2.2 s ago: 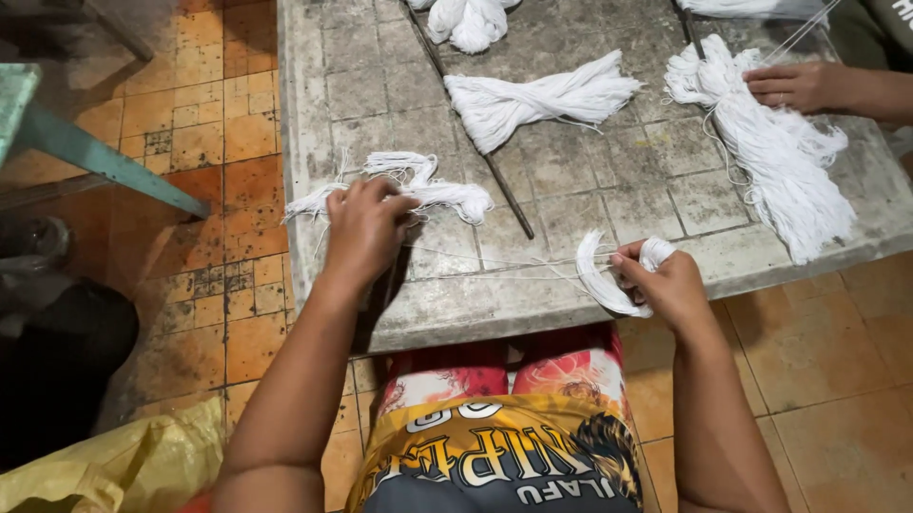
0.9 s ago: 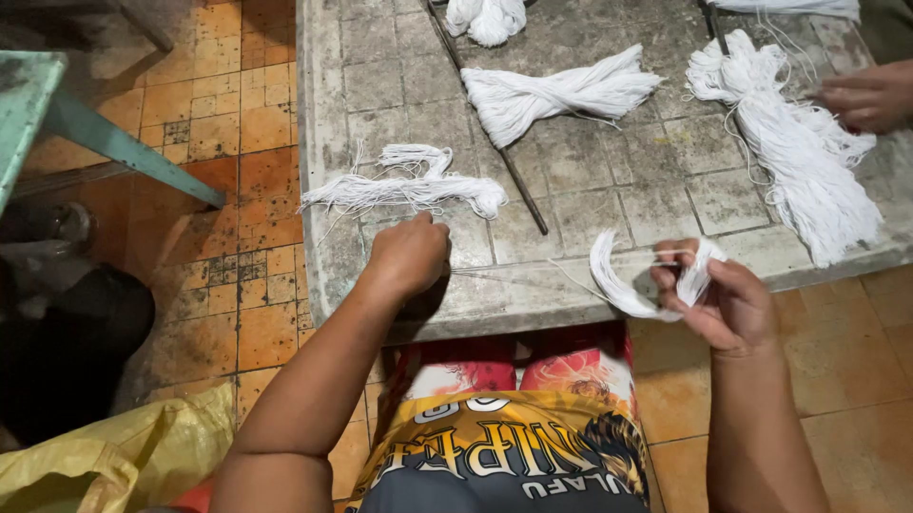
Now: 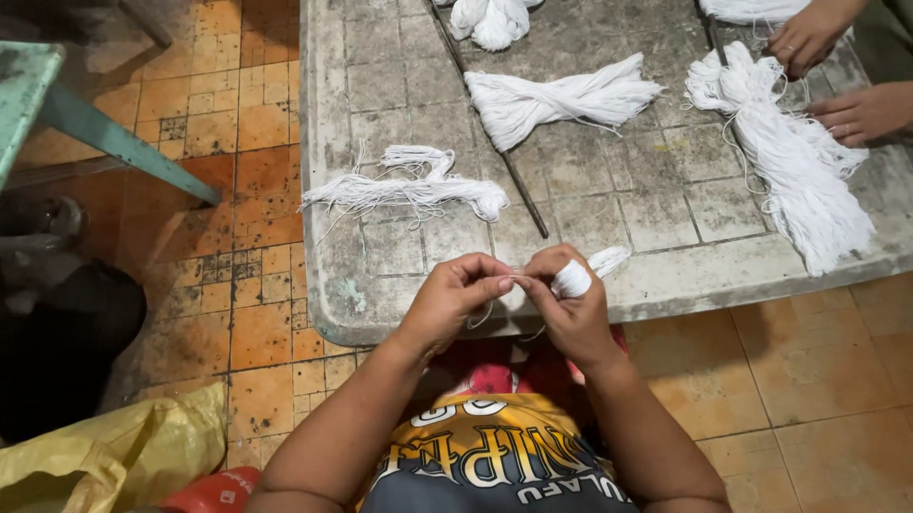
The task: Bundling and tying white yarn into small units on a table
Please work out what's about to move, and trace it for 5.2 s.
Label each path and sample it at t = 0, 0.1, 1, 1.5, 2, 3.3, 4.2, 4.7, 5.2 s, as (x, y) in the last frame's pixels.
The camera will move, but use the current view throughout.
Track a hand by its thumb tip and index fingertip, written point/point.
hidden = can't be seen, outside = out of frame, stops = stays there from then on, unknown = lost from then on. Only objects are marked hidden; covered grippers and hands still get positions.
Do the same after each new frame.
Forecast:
small bundle of white yarn strands: (575, 278) (577, 271) (563, 283) (568, 279) (542, 298) (538, 271) (543, 270) (574, 291) (583, 295)
left hand: (512, 289)/(512, 279) (515, 289)/(514, 278) (503, 282)/(502, 283) (511, 283)/(509, 277) (510, 282)/(512, 275) (421, 243)/(411, 232) (485, 306)/(481, 303) (372, 247)/(364, 253) (511, 275)/(503, 274)
right hand: (519, 275)/(521, 272) (526, 271)/(522, 272) (520, 273)/(520, 275) (528, 277)/(523, 276) (558, 283)/(553, 294) (495, 274)/(495, 239) (502, 270)/(505, 265) (596, 241)/(592, 243) (601, 248)/(595, 249)

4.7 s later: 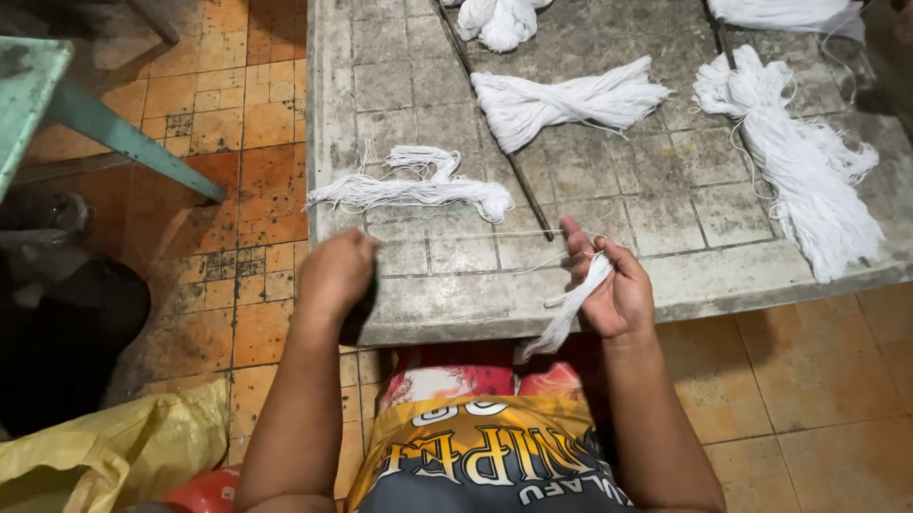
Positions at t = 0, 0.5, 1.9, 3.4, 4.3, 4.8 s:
small bundle of white yarn strands: (578, 295) (587, 298) (599, 291) (545, 284) (566, 289) (532, 317)
left hand: (376, 247)/(368, 254) (514, 278)/(506, 276) (409, 235)/(399, 232) (497, 269)/(498, 260) (505, 283)/(502, 276) (516, 291)/(517, 283)
right hand: (601, 244)/(596, 246) (606, 252)/(600, 252) (612, 251)/(606, 247) (509, 282)/(509, 279) (521, 279)/(522, 279) (481, 342)/(484, 284)

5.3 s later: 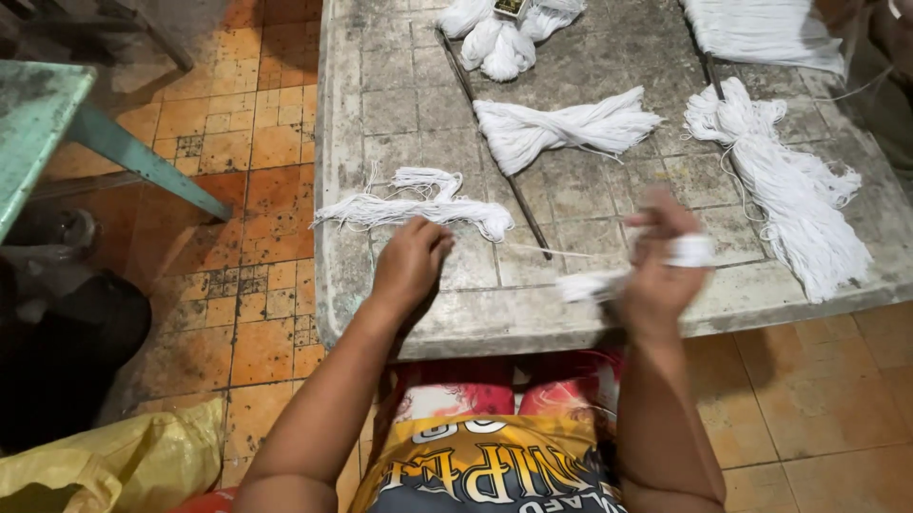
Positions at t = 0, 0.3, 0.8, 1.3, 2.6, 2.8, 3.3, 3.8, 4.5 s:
small bundle of white yarn strands: (671, 256) (573, 270) (567, 268) (568, 268) (529, 263) (528, 272) (564, 292) (566, 296) (562, 273)
left hand: (453, 246)/(451, 242) (452, 227)/(447, 227) (370, 223)/(360, 218) (440, 239)/(434, 236) (513, 258)/(516, 253) (499, 254)/(504, 248) (368, 253)/(371, 244) (427, 270)/(414, 268) (347, 306)/(340, 305)
right hand: (657, 222)/(657, 192) (491, 253)/(485, 220) (459, 281)/(481, 224) (460, 283)/(482, 223) (491, 283)/(492, 263) (497, 272)/(499, 262) (554, 253)/(555, 253) (565, 246)/(565, 249) (534, 292)/(536, 288)

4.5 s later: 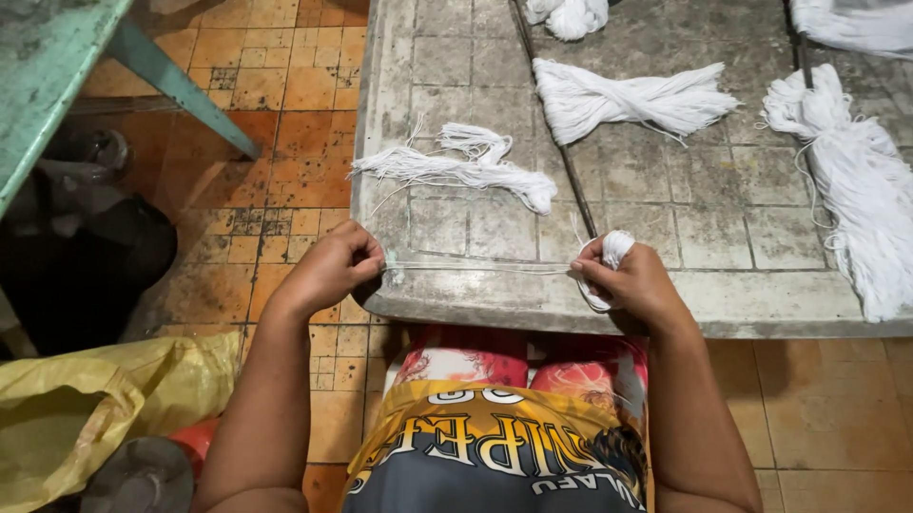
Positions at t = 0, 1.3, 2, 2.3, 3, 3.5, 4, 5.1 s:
small bundle of white yarn strands: (609, 256) (644, 281) (633, 282) (570, 293) (622, 286) (611, 283) (654, 293) (624, 251)
left hand: (382, 262)/(375, 260) (421, 245)/(420, 214) (569, 278)/(568, 266) (572, 298)/(571, 287) (558, 270)/(556, 263) (570, 272)/(569, 263) (578, 296)/(581, 298) (327, 186)/(313, 184)
right hand: (577, 272)/(579, 268) (590, 267)/(611, 227) (577, 274)/(596, 248) (552, 277)/(544, 273) (573, 271)/(577, 265) (628, 269)/(615, 285) (620, 306)/(711, 193) (497, 250)/(525, 187)

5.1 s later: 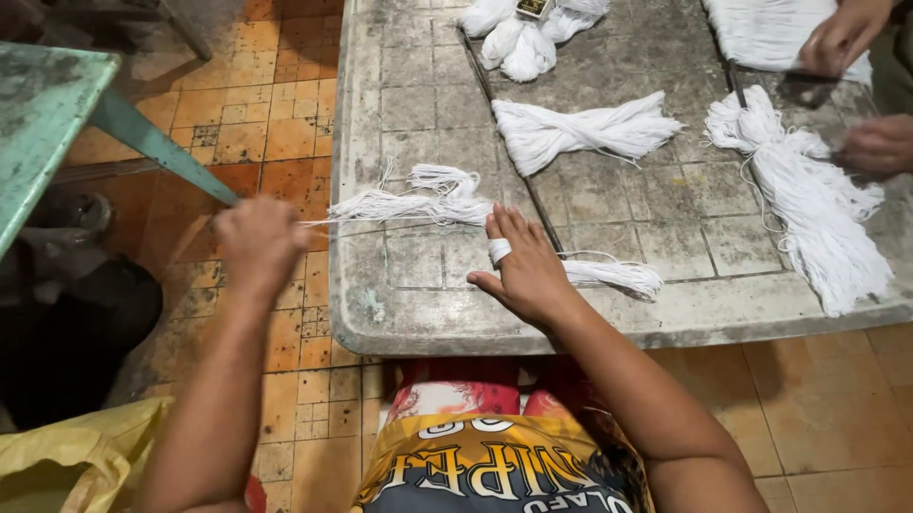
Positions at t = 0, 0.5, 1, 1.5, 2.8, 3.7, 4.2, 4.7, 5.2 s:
small bundle of white yarn strands: (588, 271) (590, 273) (542, 302) (551, 298) hidden (593, 325) (602, 322) (601, 322) (597, 315)
left hand: (302, 233)/(288, 233) (190, 237)/(181, 224) (460, 223)/(459, 215) (504, 281)/(502, 303) (260, 178)/(258, 179) (451, 282)/(453, 286) (431, 277)/(429, 274) (421, 273)/(412, 272) (400, 280)/(391, 279)
right hand: (468, 280)/(490, 218) (477, 268)/(491, 212) (513, 305)/(502, 297) (522, 289)/(513, 288) unknown

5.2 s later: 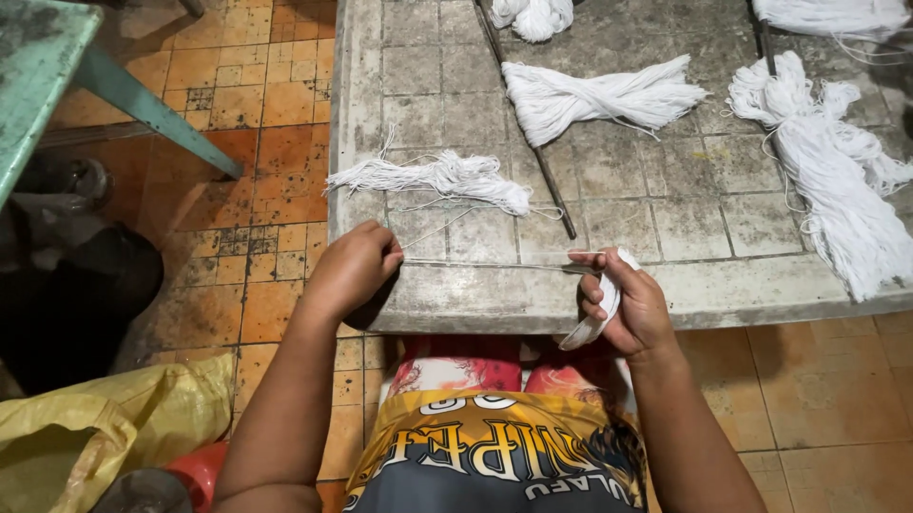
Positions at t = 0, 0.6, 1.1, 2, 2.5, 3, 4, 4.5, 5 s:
small bundle of white yarn strands: (606, 299) (674, 280) (588, 293) (591, 281) (580, 287) (594, 286) (590, 308) (713, 267) (560, 293)
left hand: (400, 258)/(390, 257) (400, 259)/(391, 232) (549, 278)/(559, 251) (545, 283)/(545, 272) (536, 269)/(535, 261) (537, 281)/(535, 282) (557, 301)/(557, 306) (427, 248)/(415, 240) (441, 255)/(438, 252)
right hand: (609, 254)/(601, 262) (627, 266)/(631, 266) (546, 278)/(546, 275) (561, 281)/(553, 278) (546, 279)/(544, 276) (550, 277)/(551, 274) (581, 304)/(633, 211) (658, 253)/(701, 202) (496, 302)/(490, 295)

